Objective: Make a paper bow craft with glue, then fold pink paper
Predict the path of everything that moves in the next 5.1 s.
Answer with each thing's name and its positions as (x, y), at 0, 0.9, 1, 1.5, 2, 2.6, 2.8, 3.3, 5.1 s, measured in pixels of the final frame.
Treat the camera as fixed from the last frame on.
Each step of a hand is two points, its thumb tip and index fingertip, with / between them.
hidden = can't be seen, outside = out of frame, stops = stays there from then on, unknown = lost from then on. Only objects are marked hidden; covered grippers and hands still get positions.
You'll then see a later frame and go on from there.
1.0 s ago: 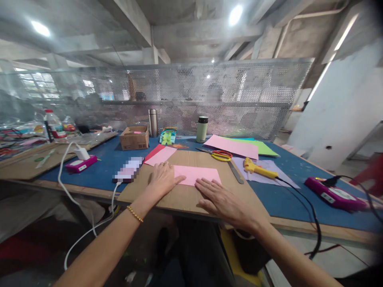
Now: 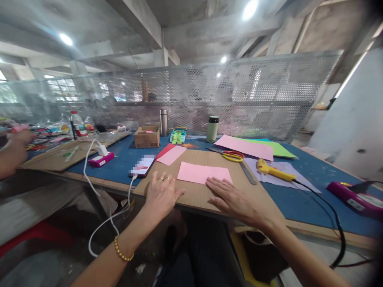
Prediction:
left hand: (184, 188)/(175, 182) (215, 200)/(211, 185) (214, 201)/(212, 186) (212, 203)/(213, 188) (212, 202)/(211, 188) (212, 202)/(210, 188) (212, 202)/(210, 187) (213, 199)/(209, 189) unknown
right hand: (209, 201)/(204, 183) (213, 197)/(214, 197) (212, 198)/(214, 199) (238, 198)/(244, 206) (218, 190)/(226, 194) (230, 192)/(237, 196) (236, 192)/(243, 196) (217, 188)/(224, 192) (218, 187)/(225, 191)

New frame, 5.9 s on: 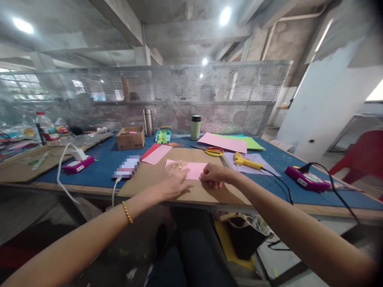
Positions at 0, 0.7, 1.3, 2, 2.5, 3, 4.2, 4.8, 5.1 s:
folded pink paper sheet: (189, 170) (188, 171) (186, 171) (192, 170) (189, 161) (187, 173) (183, 171) stops
left hand: (188, 182)/(185, 173) (200, 194)/(197, 179) (173, 192)/(169, 179) (170, 163)/(170, 156) (173, 157)/(175, 156) (170, 186)/(173, 187) (167, 173)/(167, 176) (163, 176)/(163, 169) (160, 176)/(160, 172)
right hand: (200, 180)/(206, 183) (223, 174)/(227, 178) (205, 172)/(206, 173) (204, 159)/(206, 163) (206, 156)/(205, 158) (211, 188)/(204, 188) (200, 176)/(198, 174) (202, 175)/(200, 170) (202, 174)/(200, 170)

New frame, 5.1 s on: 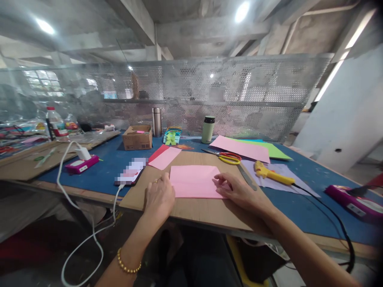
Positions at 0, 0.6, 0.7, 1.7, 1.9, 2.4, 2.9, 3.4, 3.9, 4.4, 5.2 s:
left hand: (168, 185)/(168, 180) (173, 190)/(183, 190) (172, 191)/(181, 192) (177, 193)/(178, 195) (178, 193)/(182, 188) (191, 203)/(191, 189) (198, 207)/(189, 189) (205, 213)/(190, 190) (204, 213)/(188, 190) (203, 214)/(196, 191) (204, 219)/(197, 192)
right hand: (219, 187)/(215, 180) (220, 189)/(215, 180) (220, 190)/(217, 180) (230, 187)/(227, 175) (230, 185)/(227, 177) (233, 192)/(230, 199) (230, 192)/(227, 197) (229, 192)/(227, 196) (230, 191)/(227, 196) (230, 191)/(227, 195) (218, 210)/(218, 212)

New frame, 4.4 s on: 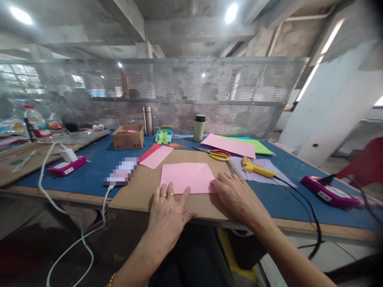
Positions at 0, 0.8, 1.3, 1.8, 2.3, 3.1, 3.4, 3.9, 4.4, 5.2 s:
left hand: (193, 209)/(187, 187) (194, 213)/(188, 188) (195, 213)/(188, 188) (192, 208)/(186, 188) (202, 192)/(197, 192) (182, 197)/(179, 196) (166, 194)/(163, 193) (153, 186)/(152, 187) (179, 215)/(171, 185) (193, 231)/(190, 191)
right hand: (219, 186)/(217, 190) (208, 204)/(207, 206) (213, 191)/(212, 196) (206, 193)/(213, 195) (207, 193)/(214, 195) (206, 192)/(214, 194) (206, 192)/(214, 194) (207, 192)/(214, 194) (206, 192)/(214, 194) (182, 213)/(185, 199)

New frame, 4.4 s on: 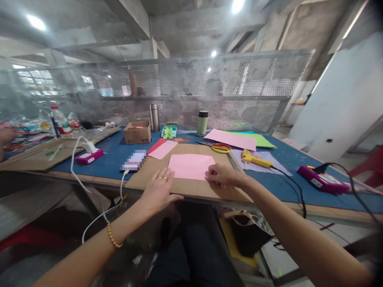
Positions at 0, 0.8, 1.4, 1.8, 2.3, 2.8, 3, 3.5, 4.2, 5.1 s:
folded pink paper sheet: (191, 167) (192, 167) (192, 168) (193, 167) (192, 166) (192, 167) (192, 168) (201, 170) (210, 188) (192, 179)
left hand: (182, 197)/(175, 173) (194, 209)/(192, 177) (195, 209)/(194, 177) (191, 204)/(187, 175) (200, 202)/(194, 173) (204, 204)/(194, 175) (204, 204)/(194, 175) (208, 204)/(204, 184) (186, 181)/(195, 183) (170, 186)/(181, 182)
right hand: (207, 179)/(213, 181) (185, 193)/(188, 183) (214, 188)/(219, 190) (189, 201)/(192, 177) (189, 203)/(192, 177) (209, 204)/(209, 179) (213, 207)/(215, 182) (208, 199)/(205, 201) (234, 224)/(231, 189) (215, 196)/(205, 190)

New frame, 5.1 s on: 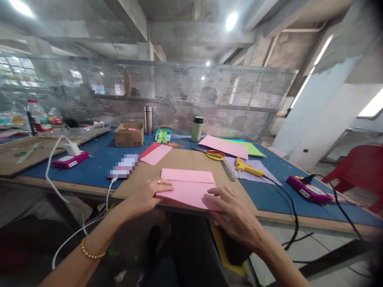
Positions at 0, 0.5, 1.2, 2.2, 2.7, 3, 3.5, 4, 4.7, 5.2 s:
left hand: (164, 195)/(176, 191) (166, 182)/(165, 190) (165, 180)/(165, 171) (160, 181)/(159, 175) (160, 181)/(160, 179) (174, 188)/(164, 188) (181, 204)/(171, 183) (182, 205)/(173, 185) (177, 205)/(170, 186) (186, 216)/(188, 184)
right hand: (212, 207)/(202, 200) (215, 186)/(217, 195) (215, 184)/(217, 181) stops

